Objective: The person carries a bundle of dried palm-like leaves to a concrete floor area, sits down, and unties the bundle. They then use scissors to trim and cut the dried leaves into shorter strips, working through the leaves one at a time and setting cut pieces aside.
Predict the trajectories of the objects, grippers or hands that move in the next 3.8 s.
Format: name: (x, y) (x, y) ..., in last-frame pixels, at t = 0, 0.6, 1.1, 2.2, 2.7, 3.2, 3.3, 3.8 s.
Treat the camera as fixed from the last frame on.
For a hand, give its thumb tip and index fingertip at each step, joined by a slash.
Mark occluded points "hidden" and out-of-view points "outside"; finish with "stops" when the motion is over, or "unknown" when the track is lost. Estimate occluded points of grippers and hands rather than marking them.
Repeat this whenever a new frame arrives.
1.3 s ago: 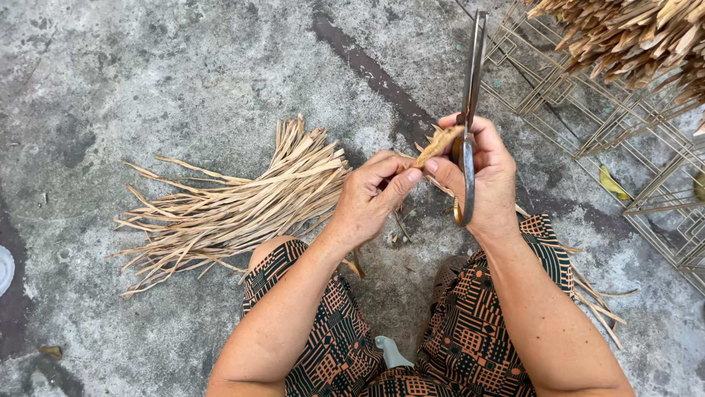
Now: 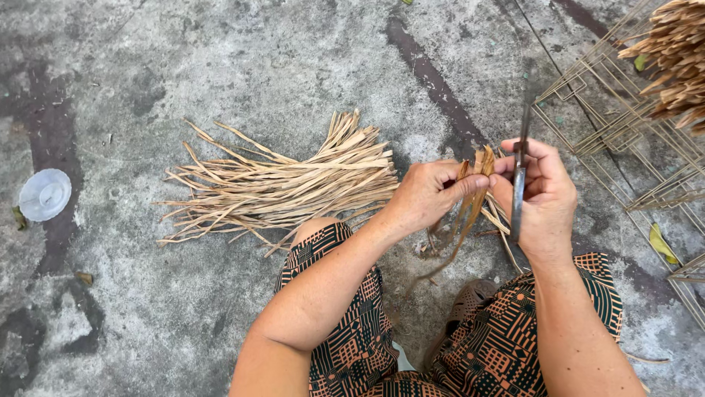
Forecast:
large metal scissors: (521, 154) (505, 169) hidden (615, 225) (622, 261) (618, 246) (619, 234) (576, 173)
split brown dried leaf strips: (474, 196) (462, 196) (655, 243) hidden hidden hidden hidden hidden
pair of tan dried leaves: hidden hidden hidden hidden hidden (368, 217) (368, 212) (425, 176)
left hand: (482, 184)/(482, 178) (486, 159)/(484, 160) (443, 148)/(450, 149) (368, 134)/(369, 140) (367, 214)/(365, 206) (372, 221)/(372, 212) (375, 217)/(377, 211) (439, 186)/(452, 167)
right hand: (490, 175)/(511, 143) (467, 187)/(492, 158) (664, 217)/outside (582, 231)/(586, 206) (609, 269)/(613, 250) (590, 259)/(596, 239) (580, 247)/(588, 228) (527, 196)/(555, 159)

